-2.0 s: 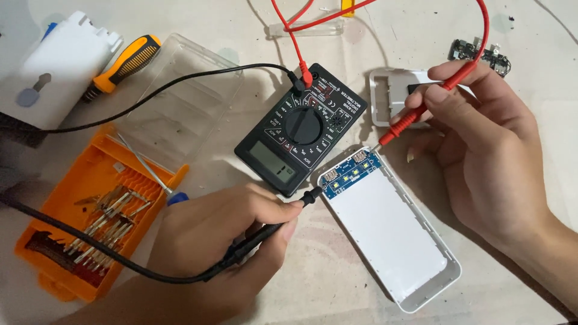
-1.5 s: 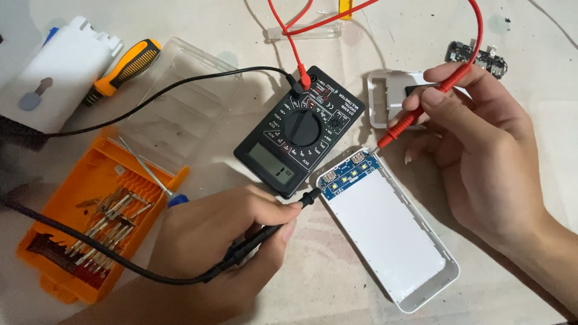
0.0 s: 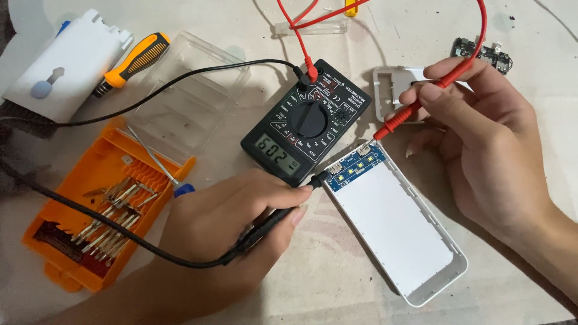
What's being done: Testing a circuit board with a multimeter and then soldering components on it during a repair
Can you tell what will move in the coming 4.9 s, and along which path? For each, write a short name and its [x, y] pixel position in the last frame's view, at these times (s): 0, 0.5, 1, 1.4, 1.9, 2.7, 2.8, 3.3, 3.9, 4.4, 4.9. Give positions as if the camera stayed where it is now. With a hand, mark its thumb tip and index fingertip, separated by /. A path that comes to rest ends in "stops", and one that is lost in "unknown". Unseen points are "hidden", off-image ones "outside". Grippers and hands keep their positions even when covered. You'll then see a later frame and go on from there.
left hand: [298, 213]/[305, 194] [298, 211]/[304, 198] [301, 212]/[301, 203] [304, 212]/[297, 206] [299, 216]/[303, 206] [301, 212]/[302, 200] [300, 212]/[301, 203] [299, 212]/[302, 197] [298, 213]/[297, 206] [299, 209]/[303, 191] [295, 215]/[300, 195]
right hand: [425, 89]/[426, 85] [421, 90]/[422, 86] [429, 87]/[429, 81] [429, 87]/[434, 88] [429, 89]/[437, 89] [427, 90]/[436, 88] [429, 91]/[434, 90] [430, 91]/[434, 91] [429, 90]/[430, 87] [429, 90]/[433, 93] [425, 94]/[425, 89]

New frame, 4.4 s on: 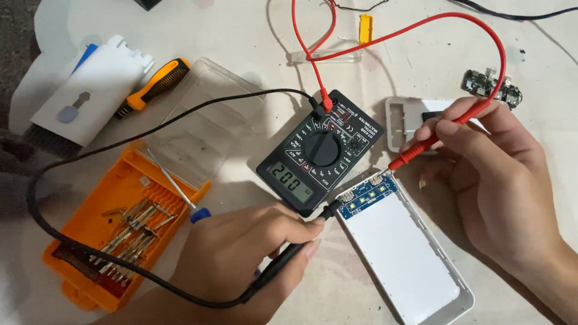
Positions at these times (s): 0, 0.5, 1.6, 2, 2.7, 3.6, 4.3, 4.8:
red multimeter probe: [433, 138] [432, 141] [497, 172] [446, 224] [481, 251] [462, 214] [450, 168] [449, 191]
black multimeter probe: [296, 246] [290, 253] [338, 211] [302, 197] [320, 206] [309, 215] [301, 231] [297, 205]
white power bank case with blue circuit board: [403, 251] [403, 251] [413, 282] [412, 215] [489, 173] [446, 283] [524, 261] [450, 274]
left hand: [314, 243]/[319, 227] [310, 249]/[316, 231] [384, 222]/[368, 171] [374, 205]/[348, 161] [408, 230]/[369, 196] [380, 220]/[350, 211] [376, 227]/[344, 226] [379, 204]/[338, 208]
right hand: [442, 126]/[446, 129] [438, 131]/[438, 127] [491, 110]/[449, 111] [415, 188]/[374, 142] [433, 257]/[410, 181] [411, 261]/[378, 175] [445, 245]/[378, 188] [398, 261]/[383, 169]

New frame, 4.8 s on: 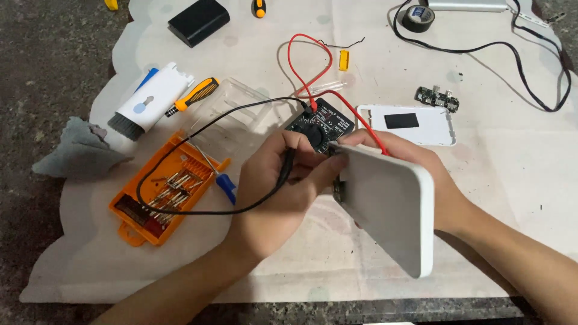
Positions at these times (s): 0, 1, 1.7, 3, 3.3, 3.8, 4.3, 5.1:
red multimeter probe: [387, 155] [395, 206] [402, 206] [397, 160] [361, 143] [187, 77] outside [270, 108]
black multimeter probe: [288, 162] [308, 165] [299, 175] [299, 159] [305, 155] [212, 11] outside [239, 67]
white power bank case with blue circuit board: [387, 206] [381, 241] [374, 244] [362, 216] [354, 223] stops
left hand: [340, 162]/[314, 164] [338, 180]/[324, 180] [347, 179]/[325, 176] [335, 175]/[322, 157] [360, 155]/[345, 119] outside/[214, 1] unknown
right hand: [357, 205]/[346, 145] [360, 161]/[341, 200] [367, 160]/[344, 191] [380, 120]/[365, 137] [369, 146]/[356, 123] [391, 118]/[385, 96] [394, 114]/[383, 104] [431, 80]/[435, 59]

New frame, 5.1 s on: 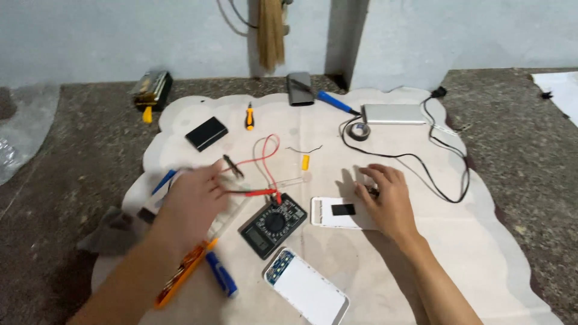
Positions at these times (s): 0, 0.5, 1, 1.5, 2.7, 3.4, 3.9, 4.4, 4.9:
red multimeter probe: [256, 193] [274, 191] stops
white power bank case with blue circuit board: [305, 287] [305, 287] [305, 287] [305, 287] [305, 287] [317, 287] [318, 282] stops
blue-handled soldering iron: [329, 99] [329, 99] [321, 105] [351, 140] [346, 218] [342, 224] [348, 221] [351, 221] [354, 222]
left hand: [216, 163]/[229, 170] [324, 143]/[317, 116] [334, 109]/[336, 106] [351, 148]/[385, 133] [267, 297]/[289, 251] [274, 310]/[281, 261] [285, 305]/[260, 288] [302, 296]/[288, 277] [299, 297]/[291, 275]
right hand: [357, 185]/[361, 170] [368, 179]/[369, 170] [376, 172]/[372, 166] [365, 175]/[349, 173] [364, 184]/[349, 211] [358, 189]/[347, 217] [363, 189]/[354, 214] [368, 189]/[354, 215] [362, 199]/[361, 209]

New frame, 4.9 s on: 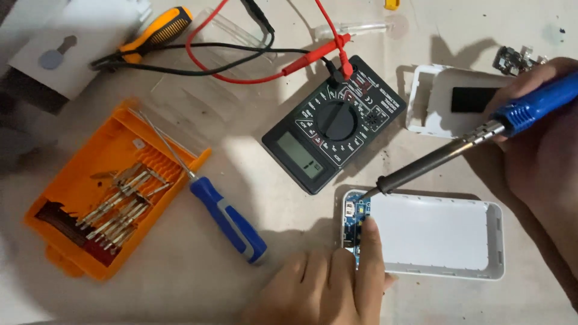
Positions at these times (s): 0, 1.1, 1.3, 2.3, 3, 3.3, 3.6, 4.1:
blue-handled soldering iron: [504, 122] [513, 118] [513, 113] [508, 133] [508, 128] [515, 130] stops
left hand: [398, 273]/[370, 223] [406, 275]/[365, 297] [426, 284]/[358, 303] [429, 318]/[359, 311] [424, 318]/[367, 292] [417, 309]/[365, 292] [419, 311]/[364, 300] [413, 309]/[364, 291]
right hand: [561, 67]/[520, 95] [562, 99]/[517, 103] [526, 87]/[511, 114] outside/[549, 106] outside/[557, 94] outside/[564, 94] outside/[566, 88] outside/[574, 93]

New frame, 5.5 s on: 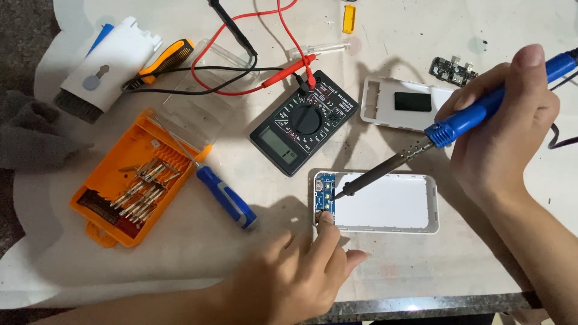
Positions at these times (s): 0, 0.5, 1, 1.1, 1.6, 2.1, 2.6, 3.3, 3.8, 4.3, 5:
blue-handled soldering iron: [439, 135] [434, 134] [432, 131] [431, 130] [431, 131] [430, 132] [425, 140] stops
left hand: [366, 257]/[324, 252] [367, 256]/[328, 246] [382, 259]/[314, 231] [375, 262]/[309, 210] [340, 249]/[329, 187] [329, 249]/[318, 201] [330, 249]/[314, 202] [331, 247]/[315, 205] [332, 248]/[315, 207] [332, 246]/[316, 207] [331, 245]/[312, 210]
right hand: [533, 53]/[470, 104] [518, 52]/[457, 107] [510, 50]/[450, 106] [509, 48]/[451, 105] [509, 50]/[454, 107] [507, 52]/[453, 108] [492, 57]/[445, 112] [484, 56]/[446, 115] [482, 57]/[443, 112] stops

